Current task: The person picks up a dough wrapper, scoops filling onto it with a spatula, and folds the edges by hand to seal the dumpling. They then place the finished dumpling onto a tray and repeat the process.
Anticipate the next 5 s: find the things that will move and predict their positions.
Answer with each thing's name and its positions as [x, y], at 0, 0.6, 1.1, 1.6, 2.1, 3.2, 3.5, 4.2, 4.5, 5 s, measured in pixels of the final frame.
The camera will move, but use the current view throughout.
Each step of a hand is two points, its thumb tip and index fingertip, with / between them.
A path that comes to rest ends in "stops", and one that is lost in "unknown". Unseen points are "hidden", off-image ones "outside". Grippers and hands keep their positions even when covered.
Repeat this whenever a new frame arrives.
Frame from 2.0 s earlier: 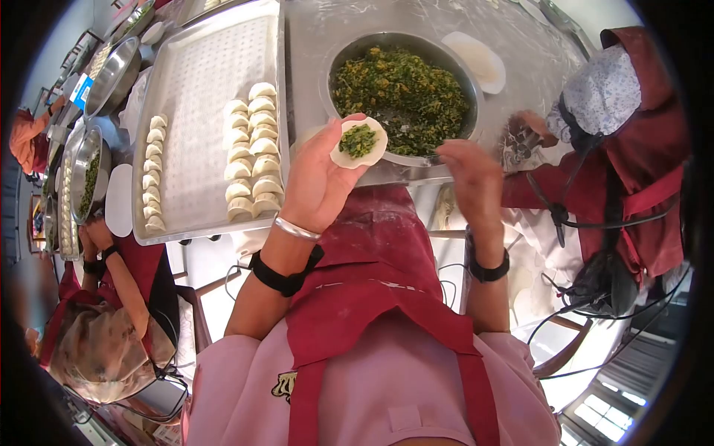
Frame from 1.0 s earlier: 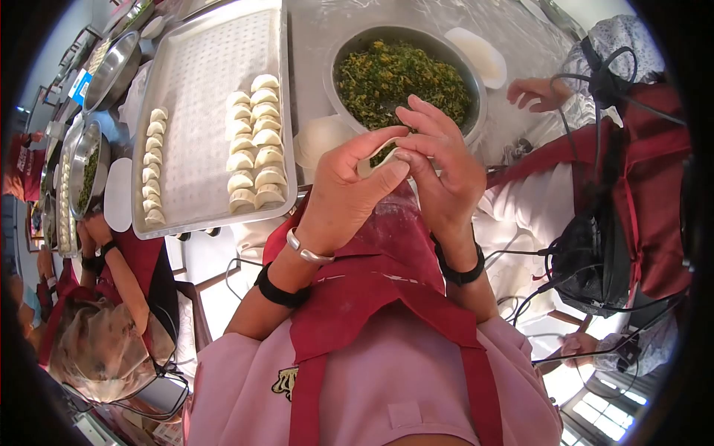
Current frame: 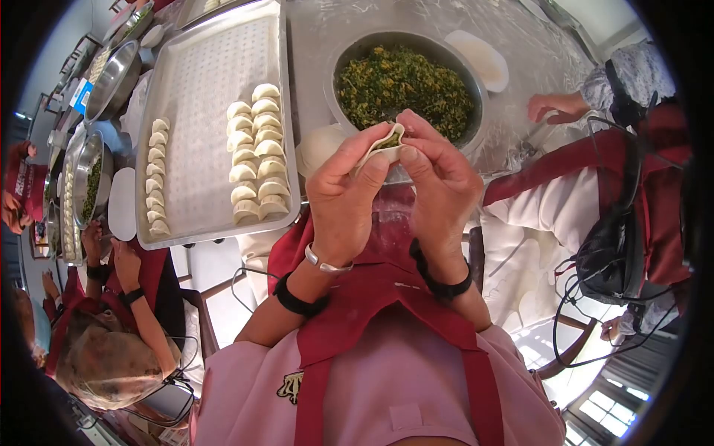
dumpling (dough wrapper with green filling): [382, 147] [381, 159] [381, 166] [388, 166] [391, 157] [408, 153] [411, 155] [403, 161] [399, 167] [388, 173]
left hand: [384, 156]/[384, 125] [382, 165]/[381, 134] [384, 175]/[384, 142] [391, 176]/[387, 140] [402, 162]/[398, 130] [413, 157]/[406, 132] [416, 159]/[410, 134] [405, 166]/[404, 140] [397, 174]/[401, 147] [386, 177]/[390, 151]
right hand: [402, 151]/[405, 134] [395, 163]/[398, 144] [394, 170]/[397, 140] [409, 163]/[409, 151] [412, 149]/[414, 145] [422, 149]/[419, 150] [426, 147]/[425, 148] [427, 147]/[433, 144] stops

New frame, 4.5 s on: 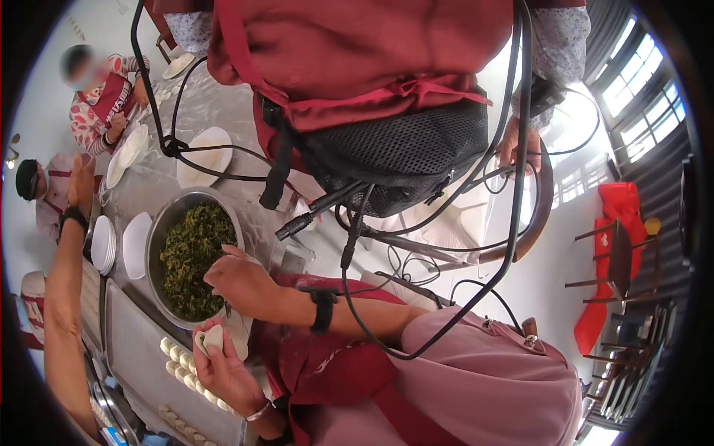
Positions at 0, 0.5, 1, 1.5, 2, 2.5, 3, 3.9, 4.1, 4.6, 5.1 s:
dumpling (dough wrapper with green filling): [209, 339] [212, 345] [217, 339] [205, 332] [216, 326] [223, 327] [226, 332] [221, 320] [223, 322] [230, 327] [228, 327]
left hand: [208, 347]/[200, 327] [211, 352]/[202, 333] [214, 344]/[207, 323] [203, 340]/[192, 314] [220, 330]/[205, 308] [224, 331]/[216, 304] [229, 330]/[214, 298] [226, 329]/[215, 301] [226, 329]/[215, 302] [236, 332]/[216, 300] [234, 333]/[224, 309]
right hand: [217, 293]/[213, 285] [216, 299]/[211, 288] [291, 198]/[283, 189] [221, 327]/[203, 310] [222, 323]/[211, 317] [229, 326]/[217, 321] [236, 324]/[215, 318] [222, 320]/[207, 310] [227, 328]/[213, 319] [231, 337]/[213, 325] [226, 340]/[209, 330]

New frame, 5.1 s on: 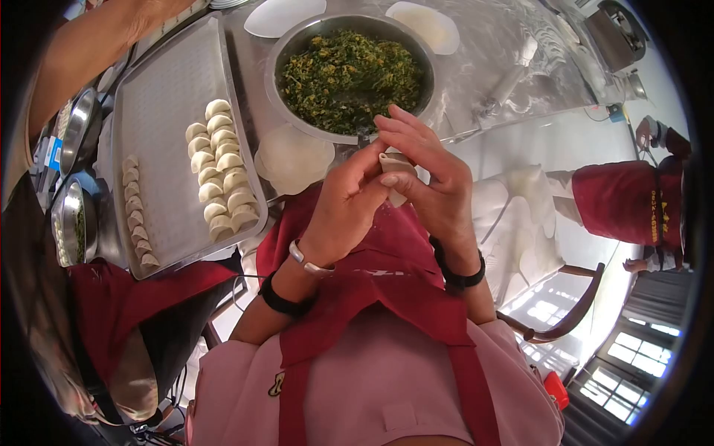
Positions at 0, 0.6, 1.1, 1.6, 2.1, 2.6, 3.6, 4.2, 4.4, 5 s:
dumpling (dough wrapper with green filling): [396, 167] [376, 198] [249, 247] [262, 236] [275, 225] [286, 216] [332, 189] [270, 185] [243, 196] [299, 150]
left hand: [391, 177]/[401, 147] [377, 182]/[376, 166] [281, 190]/[279, 180] [243, 209]/[243, 202] [208, 250]/[207, 237] [274, 228]/[275, 185] [323, 199]/[342, 171] [263, 197]/[273, 168] [239, 206]/[242, 177] [292, 157]/[300, 131]
right hand: [381, 174]/[381, 148] [376, 174]/[364, 148] [191, 376]/[144, 314] [172, 308]/[163, 277] [164, 344]/[160, 326] [572, 207]/[566, 164] [562, 145]/[552, 136] [475, 102]/[452, 105] [439, 31]/[411, 37] [393, 71]/[373, 66]

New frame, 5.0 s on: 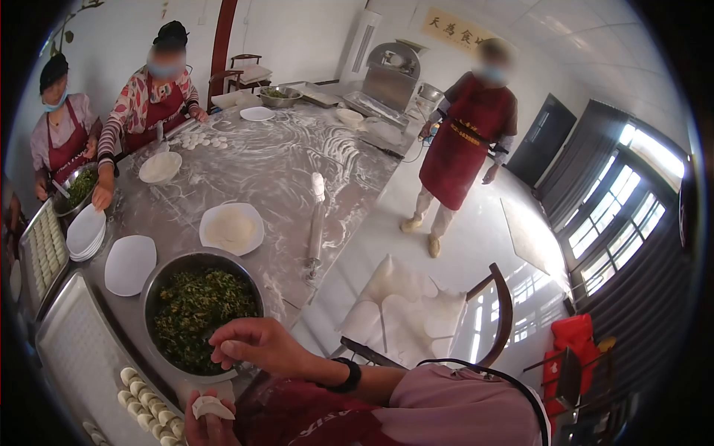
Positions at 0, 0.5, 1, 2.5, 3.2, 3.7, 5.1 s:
dumpling (dough wrapper with green filling): [212, 408] [222, 407] hidden [278, 374] [290, 378] [297, 387] [288, 369]
left hand: [212, 415]/[204, 395] [225, 415]/[214, 396] [228, 416]/[248, 387] [253, 377]/[264, 349] [273, 375]/[280, 351] [266, 375]/[291, 358] [273, 375]/[292, 360]
right hand: [227, 344]/[214, 341] [241, 421]/[204, 379] [257, 398]/[242, 379] [291, 372]/[280, 348] [292, 371]/[291, 365] [299, 382]/[290, 371] [301, 370]/[294, 359]

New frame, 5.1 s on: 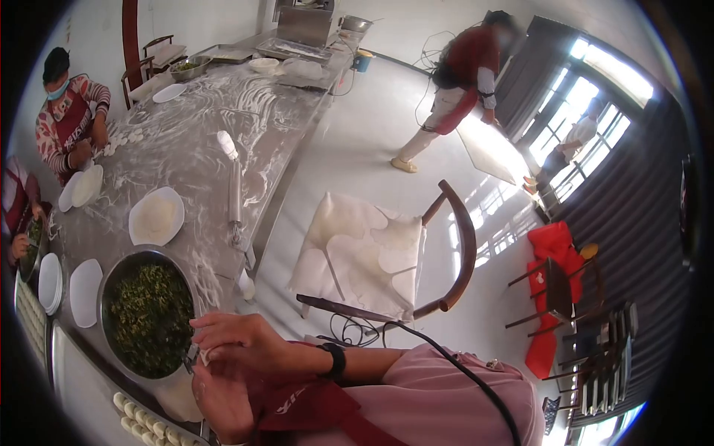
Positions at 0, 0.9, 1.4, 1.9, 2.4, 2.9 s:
dumpling (dough wrapper with green filling): [205, 357] [230, 351] [229, 360] [224, 364] [216, 373] [217, 375]
left hand: [192, 366]/[208, 346] [219, 371]/[225, 348] [230, 373]/[228, 350] [228, 372]/[225, 352] [217, 382]/[216, 365] [223, 386]/[227, 375]
right hand: [219, 355]/[204, 345] [225, 347]/[211, 333] [228, 336]/[214, 331] [229, 337]/[212, 333] [225, 349]/[208, 340] [225, 353]/[210, 345]

